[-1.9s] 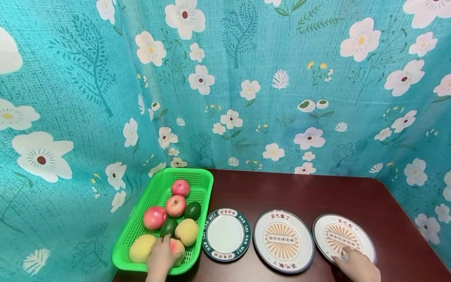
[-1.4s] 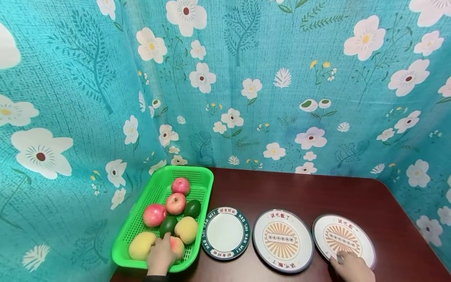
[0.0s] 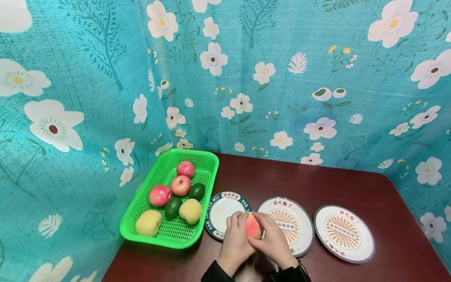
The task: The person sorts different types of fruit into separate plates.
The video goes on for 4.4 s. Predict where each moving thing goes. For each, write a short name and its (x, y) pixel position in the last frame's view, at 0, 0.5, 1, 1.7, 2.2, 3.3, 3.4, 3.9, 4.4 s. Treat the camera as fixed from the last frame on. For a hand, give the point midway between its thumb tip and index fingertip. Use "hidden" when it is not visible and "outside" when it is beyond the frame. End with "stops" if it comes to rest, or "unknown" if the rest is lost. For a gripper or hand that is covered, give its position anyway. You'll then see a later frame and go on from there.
yellow-pink peach: (252, 226) (253, 225) (257, 222) (345, 217) (352, 218) stops
left hand: (255, 227) (256, 227) (253, 226) (188, 206) (194, 211) (192, 211) (192, 212) (193, 212) (189, 213)
right hand: (250, 226) (251, 225) (259, 221) (349, 213) (356, 215) (361, 218) stops

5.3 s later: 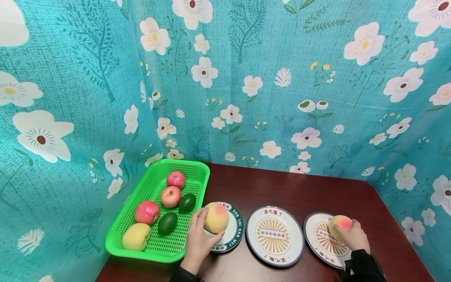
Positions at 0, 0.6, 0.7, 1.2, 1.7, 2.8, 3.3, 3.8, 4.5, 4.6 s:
yellow-pink peach: (216, 218) (233, 225) (235, 226) (242, 234) (242, 232) hidden (315, 222) stops
left hand: (215, 220) (233, 228) (235, 230) (242, 241) (242, 239) (132, 233) (135, 237) (138, 237) stops
right hand: (347, 223) (293, 209) (278, 213) (239, 234) (240, 232) unknown

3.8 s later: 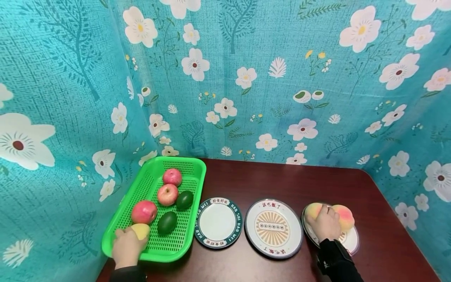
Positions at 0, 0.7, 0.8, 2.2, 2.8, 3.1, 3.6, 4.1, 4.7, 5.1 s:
yellow-pink peach: (138, 234) (140, 233) (139, 233) (222, 228) (237, 237) (238, 236) (274, 221) (318, 222) (333, 232) (335, 236)
left hand: (135, 238) (139, 237) (139, 237) (220, 233) (234, 246) (236, 243) (205, 229) (193, 233) stops
right hand: (318, 213) (318, 213) (318, 213) (235, 228) (233, 239) (236, 236) (275, 222) (319, 222) (339, 232) (342, 235)

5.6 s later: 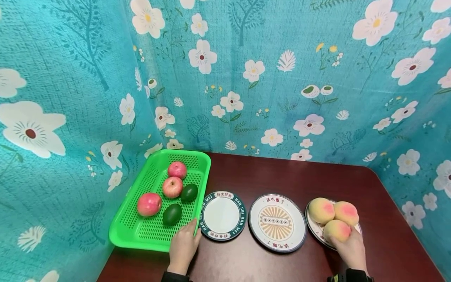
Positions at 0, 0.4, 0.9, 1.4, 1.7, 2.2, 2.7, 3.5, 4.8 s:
pale red apple: (173, 187) (173, 187) (173, 187) (173, 187) (173, 187) (174, 186) (174, 187) (221, 161) (289, 212)
left hand: (198, 225) (198, 224) (198, 224) (195, 225) (177, 203) (174, 184) (175, 186) (223, 164) (291, 215)
right hand: (341, 233) (339, 230) (278, 245) (273, 253) (273, 254) (273, 254) (273, 255) (276, 256) (278, 257)

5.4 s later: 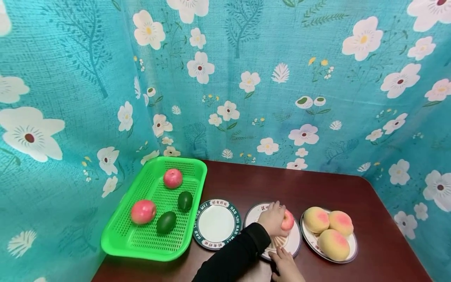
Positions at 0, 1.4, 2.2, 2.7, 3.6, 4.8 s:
red apple: (143, 212) (148, 209) (157, 204) (191, 174) (262, 214) (261, 216)
left hand: (286, 219) (148, 207) (158, 201) (195, 173) (264, 214) (244, 181)

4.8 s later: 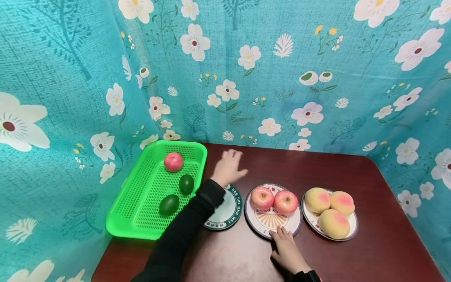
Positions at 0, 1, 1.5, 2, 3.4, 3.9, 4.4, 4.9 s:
red apple: (173, 162) (176, 160) (175, 161) (187, 147) (276, 218) stops
left hand: (244, 163) (180, 159) (177, 161) (186, 144) (276, 218) (276, 220) (276, 220) (272, 220)

